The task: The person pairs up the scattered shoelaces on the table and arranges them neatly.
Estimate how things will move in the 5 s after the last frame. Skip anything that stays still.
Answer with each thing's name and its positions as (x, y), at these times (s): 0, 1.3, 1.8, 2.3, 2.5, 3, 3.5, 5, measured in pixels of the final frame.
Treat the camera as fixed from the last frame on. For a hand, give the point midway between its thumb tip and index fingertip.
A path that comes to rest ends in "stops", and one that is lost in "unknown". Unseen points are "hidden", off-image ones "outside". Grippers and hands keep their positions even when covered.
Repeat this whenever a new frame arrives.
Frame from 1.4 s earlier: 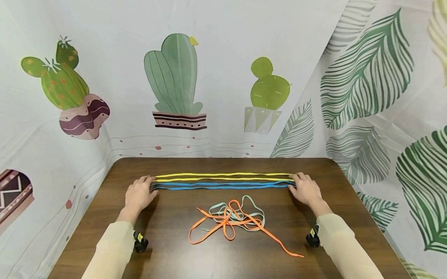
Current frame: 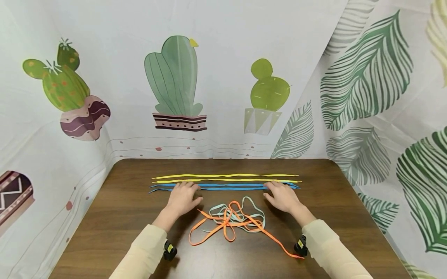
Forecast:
mint green shoelace: (246, 198) (246, 198) (243, 200) (242, 203) (240, 205) (233, 199) (230, 199) (227, 200)
left hand: (202, 195) (214, 209) (214, 203) (211, 199) (210, 199) (202, 198) (195, 199) (177, 200)
right hand: (266, 191) (255, 201) (258, 208) (262, 202) (263, 201) (267, 202) (269, 200) (277, 200)

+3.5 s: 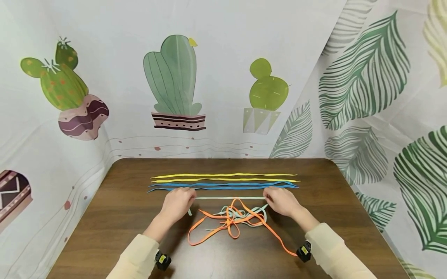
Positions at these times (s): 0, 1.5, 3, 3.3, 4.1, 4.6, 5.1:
left hand: (194, 198) (176, 200) (155, 198) (151, 196) (146, 195) (141, 195) (140, 194)
right hand: (268, 200) (276, 199) (289, 195) (291, 193) (299, 192) (303, 191) (306, 189)

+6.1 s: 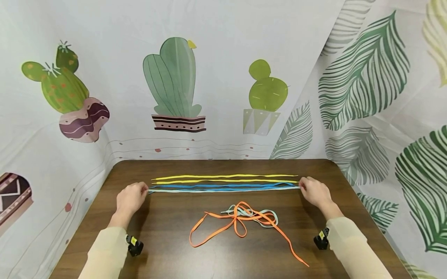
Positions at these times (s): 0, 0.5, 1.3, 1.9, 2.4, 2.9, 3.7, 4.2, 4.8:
left hand: (146, 191) (150, 192) (150, 195) (150, 195) (152, 196) (162, 191) (195, 192) (212, 197) (224, 207)
right hand: (304, 188) (302, 188) (302, 191) (302, 191) (299, 189) (292, 190) (276, 201) (272, 208) (271, 213)

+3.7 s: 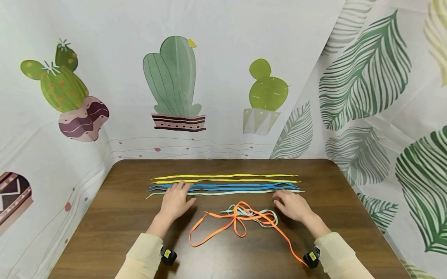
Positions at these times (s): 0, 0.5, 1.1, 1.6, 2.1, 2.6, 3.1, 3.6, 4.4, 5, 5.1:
mint green shoelace: (256, 218) (256, 218) (256, 218) (255, 217) (254, 216) (246, 212) (243, 210) (239, 209) (237, 203) stops
left hand: (195, 192) (212, 197) (224, 206) (228, 211) (225, 214) (216, 213) (206, 209) (190, 207) (170, 207) (161, 208) (161, 209)
right hand: (276, 201) (272, 208) (271, 213) (272, 214) (273, 212) (275, 210) (279, 206) (283, 204) (291, 200) (298, 202) (300, 205)

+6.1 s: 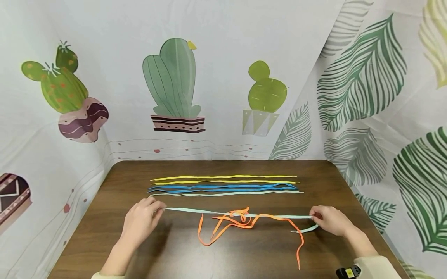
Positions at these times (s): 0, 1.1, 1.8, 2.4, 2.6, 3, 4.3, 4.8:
mint green shoelace: (240, 215) (241, 227) (242, 227) (215, 215) (214, 215) (213, 215) (224, 200) (222, 200)
orange shoelace: (239, 222) (239, 222) (239, 222) (239, 222) (226, 221) (225, 220) (249, 213) (251, 211)
left hand: (164, 210) (170, 203) (180, 192) (182, 190) (182, 190) (180, 189) (169, 193) (159, 192)
right hand: (314, 220) (291, 210) (247, 215) (222, 219) (218, 221) (220, 221) (244, 205) (253, 206)

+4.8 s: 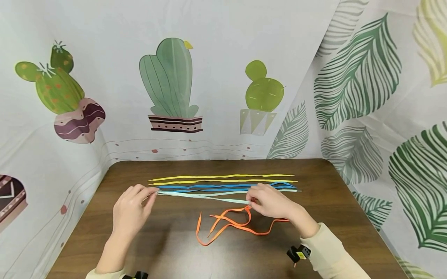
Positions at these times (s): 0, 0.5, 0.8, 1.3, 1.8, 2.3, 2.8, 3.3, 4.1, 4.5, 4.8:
mint green shoelace: (220, 199) (217, 199) (215, 200) (211, 203) (208, 207) (208, 207) (212, 203) (218, 197) (221, 195) stops
orange shoelace: (249, 210) (254, 208) (260, 207) (267, 209) (269, 215) stops
left hand: (157, 192) (143, 195) (137, 197) (125, 202) (119, 206) (120, 209) (126, 208) (135, 203) (143, 198) (146, 199) (147, 200)
right hand: (251, 206) (262, 205) (268, 206) (279, 207) (286, 214) (296, 209) (302, 201) (302, 193) stops

